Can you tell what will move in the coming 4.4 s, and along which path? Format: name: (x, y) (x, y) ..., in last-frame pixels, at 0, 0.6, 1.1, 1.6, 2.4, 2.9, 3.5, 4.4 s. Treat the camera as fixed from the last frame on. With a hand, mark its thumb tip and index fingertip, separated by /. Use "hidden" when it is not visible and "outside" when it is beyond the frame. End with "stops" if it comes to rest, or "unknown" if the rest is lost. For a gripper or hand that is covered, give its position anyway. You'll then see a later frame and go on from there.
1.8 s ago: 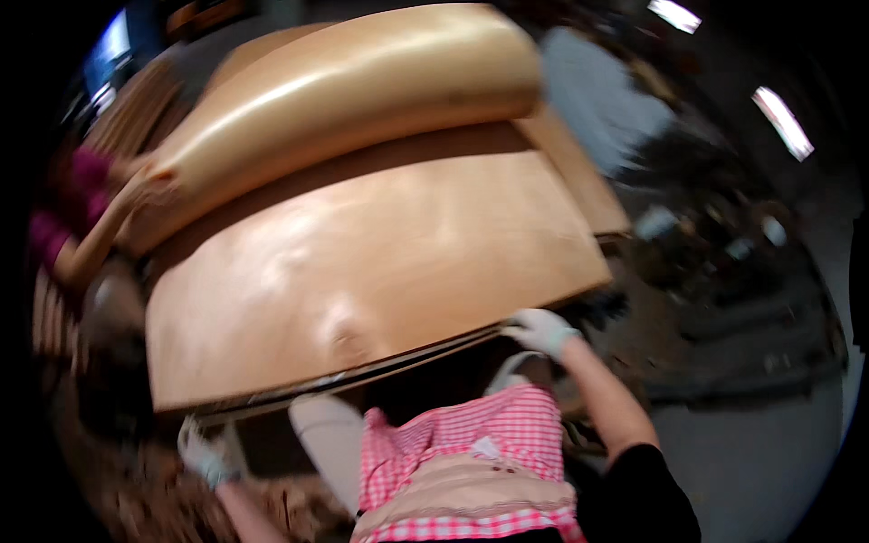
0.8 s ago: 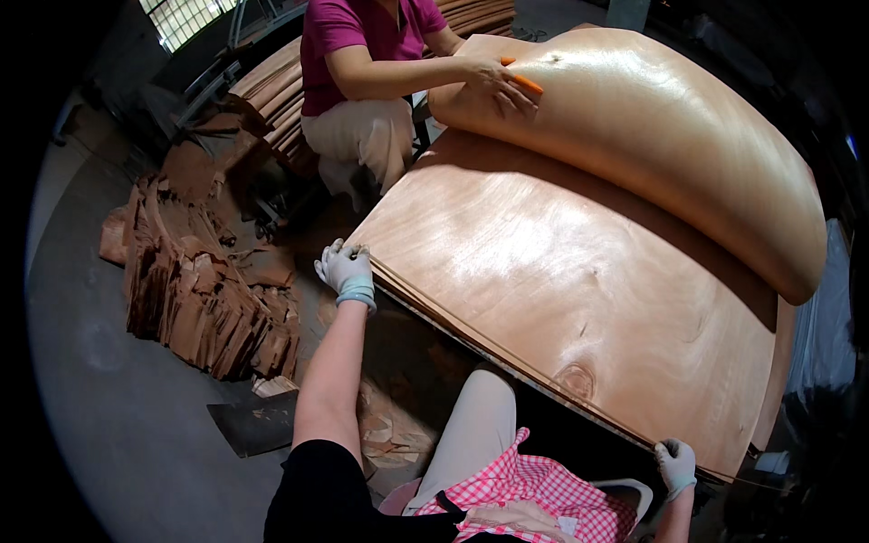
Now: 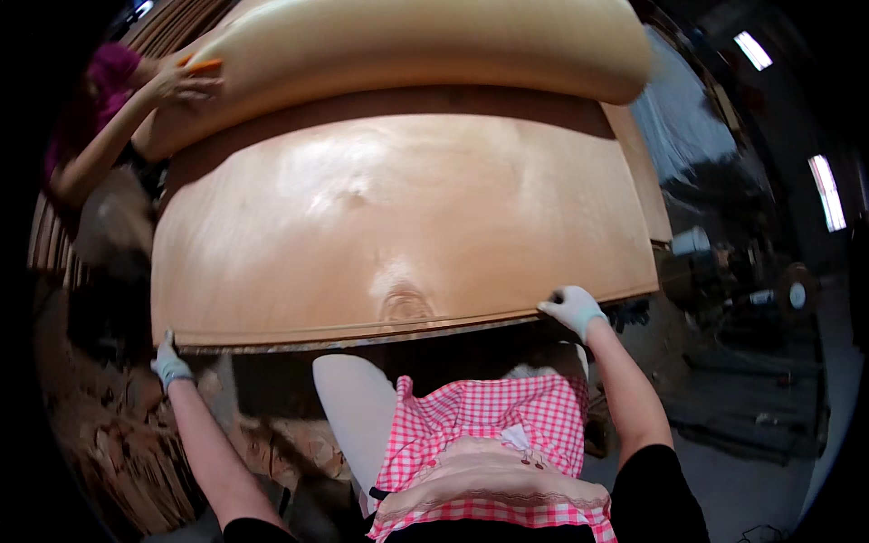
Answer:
thin brown paper tape: (360, 327) (499, 313) (534, 305) (525, 305) (638, 341) (430, 335) (323, 334) (500, 306)
left hand: (171, 328)/(156, 357) (486, 303)/(463, 260) (485, 312)/(462, 255) (476, 314)/(454, 253) (531, 390)/(526, 374) (367, 345)/(363, 342) (169, 324)/(164, 329) (484, 300)/(471, 254)
right hand: (541, 308)/(553, 306) (522, 306)/(529, 303) (622, 291)/(616, 287) (629, 287)/(630, 286) (532, 398)/(525, 385) (505, 336)/(503, 330) (540, 309)/(548, 307) (513, 305)/(522, 303)

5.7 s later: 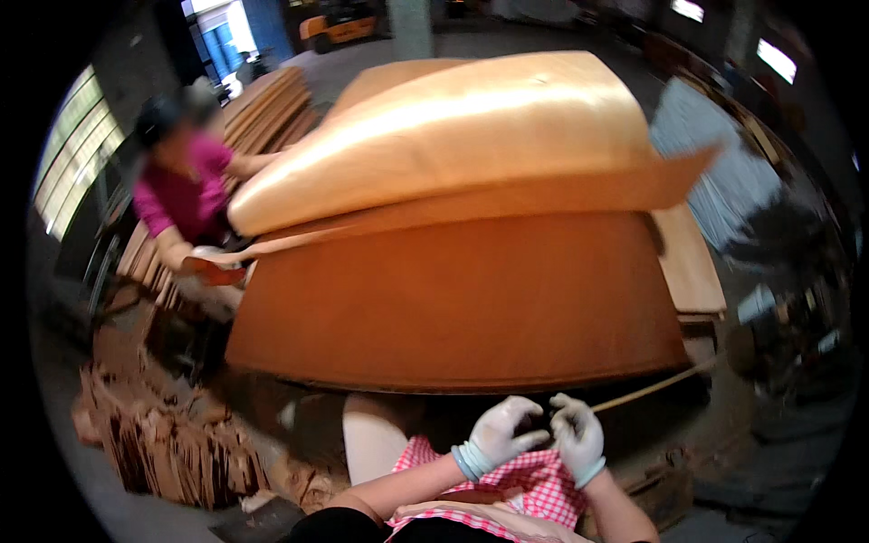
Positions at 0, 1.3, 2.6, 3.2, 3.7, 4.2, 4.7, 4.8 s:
thin brown paper tape: (638, 394) (368, 387) (544, 378) (710, 366) (610, 412) (379, 379) (397, 393) (425, 391)
left hand: (541, 434)/(535, 413) (251, 361)/(245, 360) (500, 377)/(493, 346) (499, 382)/(490, 351) (506, 437)/(505, 427) (262, 358)/(261, 360) (246, 362)/(239, 361) (254, 351)/(239, 350)
right hand: (558, 419)/(559, 417) (539, 390)/(548, 388) (604, 375)/(601, 372) (681, 364)/(684, 367) (496, 437)/(498, 429) (587, 383)/(591, 379) (569, 384)/(586, 380) (572, 387)/(588, 385)

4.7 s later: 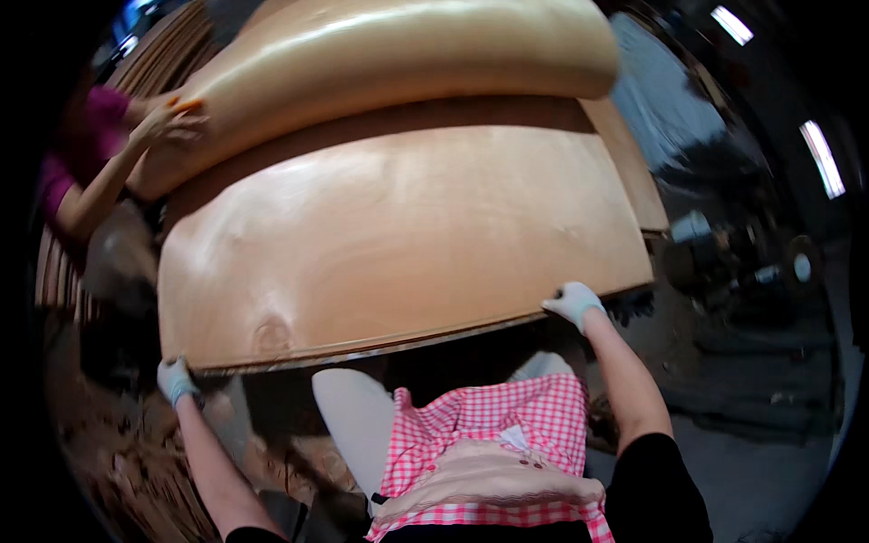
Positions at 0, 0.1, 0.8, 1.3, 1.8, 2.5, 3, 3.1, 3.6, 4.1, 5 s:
thin brown paper tape: (373, 343) (406, 336) (546, 309) (685, 287) (633, 341) (349, 344) (375, 333) (386, 334) (521, 313) (551, 309) (477, 352)
left hand: (190, 343)/(182, 345) (196, 330)/(180, 333) (503, 312)/(490, 276) (501, 313)/(490, 280) (530, 388)/(528, 376) (201, 332)/(201, 339) (192, 340)/(182, 342) (194, 333)/(172, 335) (519, 310)/(503, 263) (505, 317)/(486, 266) (409, 352)/(408, 358)
right hand: (556, 310)/(570, 305) (559, 314)/(572, 311) (624, 296)/(619, 294) (650, 288)/(652, 292) (529, 393)/(523, 383) (587, 309)/(589, 304) (546, 306)/(557, 300) (546, 309)/(556, 304) (540, 309)/(542, 306) (647, 292)/(647, 288) (539, 357)/(538, 346)

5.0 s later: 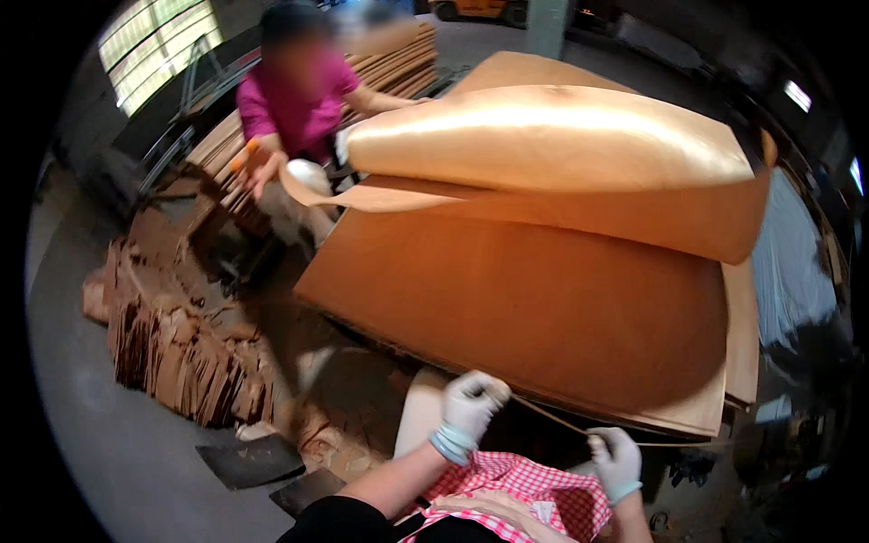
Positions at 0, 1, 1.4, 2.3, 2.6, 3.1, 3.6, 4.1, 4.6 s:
thin brown paper tape: (550, 415) (440, 361) (473, 370) (615, 417) (723, 452) (679, 454) (530, 412) (468, 369) (442, 356)
left hand: (500, 390)/(497, 395) (315, 287)/(307, 290) (304, 290)/(281, 284) (573, 406)/(574, 355) (573, 403)/(574, 358) (598, 457)/(603, 447) (460, 378)/(456, 378) (346, 302)/(343, 310) (316, 292)/(309, 292)
right hand: (593, 442)/(596, 434) (627, 420)/(633, 422) (615, 413)/(627, 417) (699, 436)/(699, 434) (704, 440)/(706, 443) (597, 456)/(596, 449) (604, 445)/(606, 443) (637, 428)/(642, 428) (590, 410)/(597, 412)

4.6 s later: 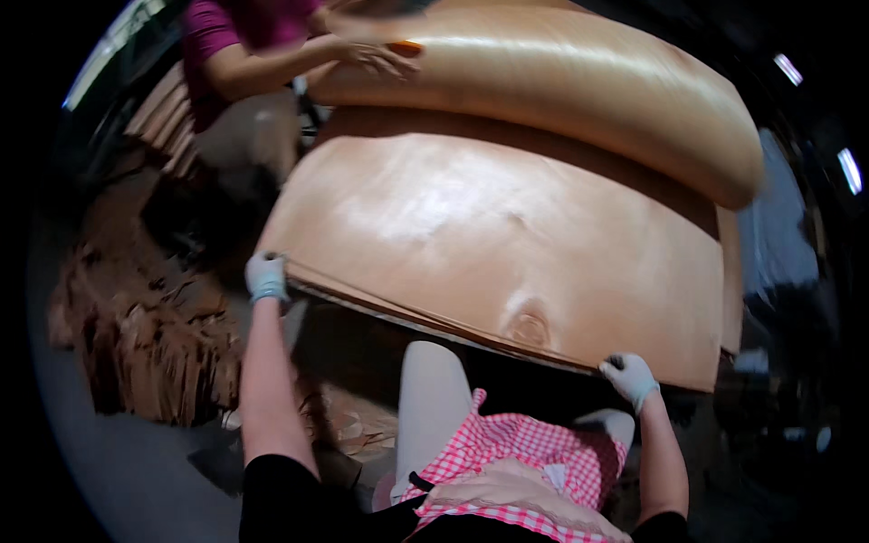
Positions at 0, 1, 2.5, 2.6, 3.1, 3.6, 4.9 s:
thin brown paper tape: (434, 319) (482, 336) (712, 395) (694, 400) (651, 410) (437, 320) (593, 360)
left hand: (275, 259)/(268, 260) (259, 251)/(237, 257) (605, 381)/(608, 360) (622, 409)/(624, 391) (555, 392)/(553, 394) (273, 261)/(269, 261) (577, 355)/(572, 305)
right hand: (599, 366)/(604, 366) (618, 371)/(624, 371) (671, 389)/(671, 386) (643, 401)/(643, 396) (593, 402)/(588, 389) (643, 374)/(645, 373) (610, 366)/(610, 364)

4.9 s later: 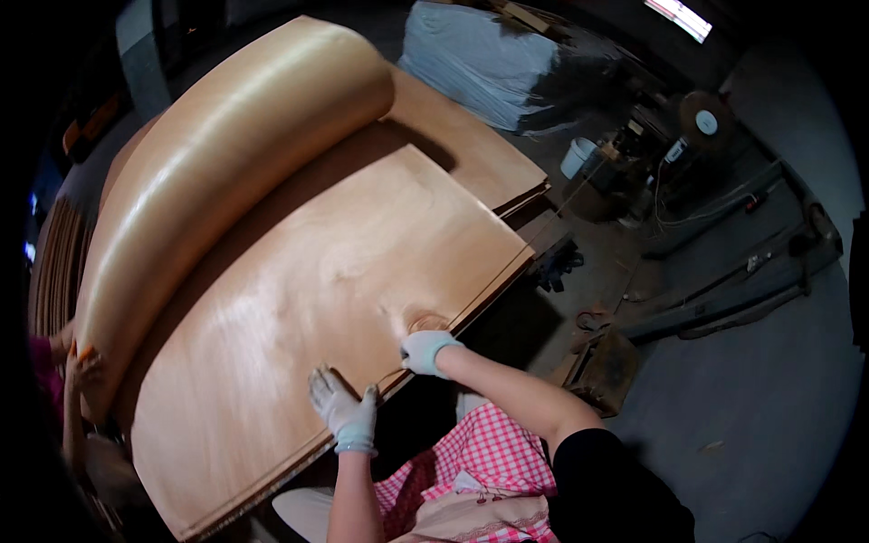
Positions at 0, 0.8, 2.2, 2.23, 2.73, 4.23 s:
thin brown paper tape: (390, 376) (572, 232) (309, 484) (308, 483) (271, 482) (380, 386)
left hand: (372, 389)/(321, 367) (362, 396)/(318, 373) (233, 519)/(234, 519) (233, 519)/(233, 518) (193, 516)/(195, 521) (369, 391)/(322, 363)
right hand: (409, 363)/(414, 355) (529, 264)/(532, 266) (436, 402)/(441, 397) (434, 403)/(439, 398) (422, 375)/(426, 370) (394, 377)/(402, 367)

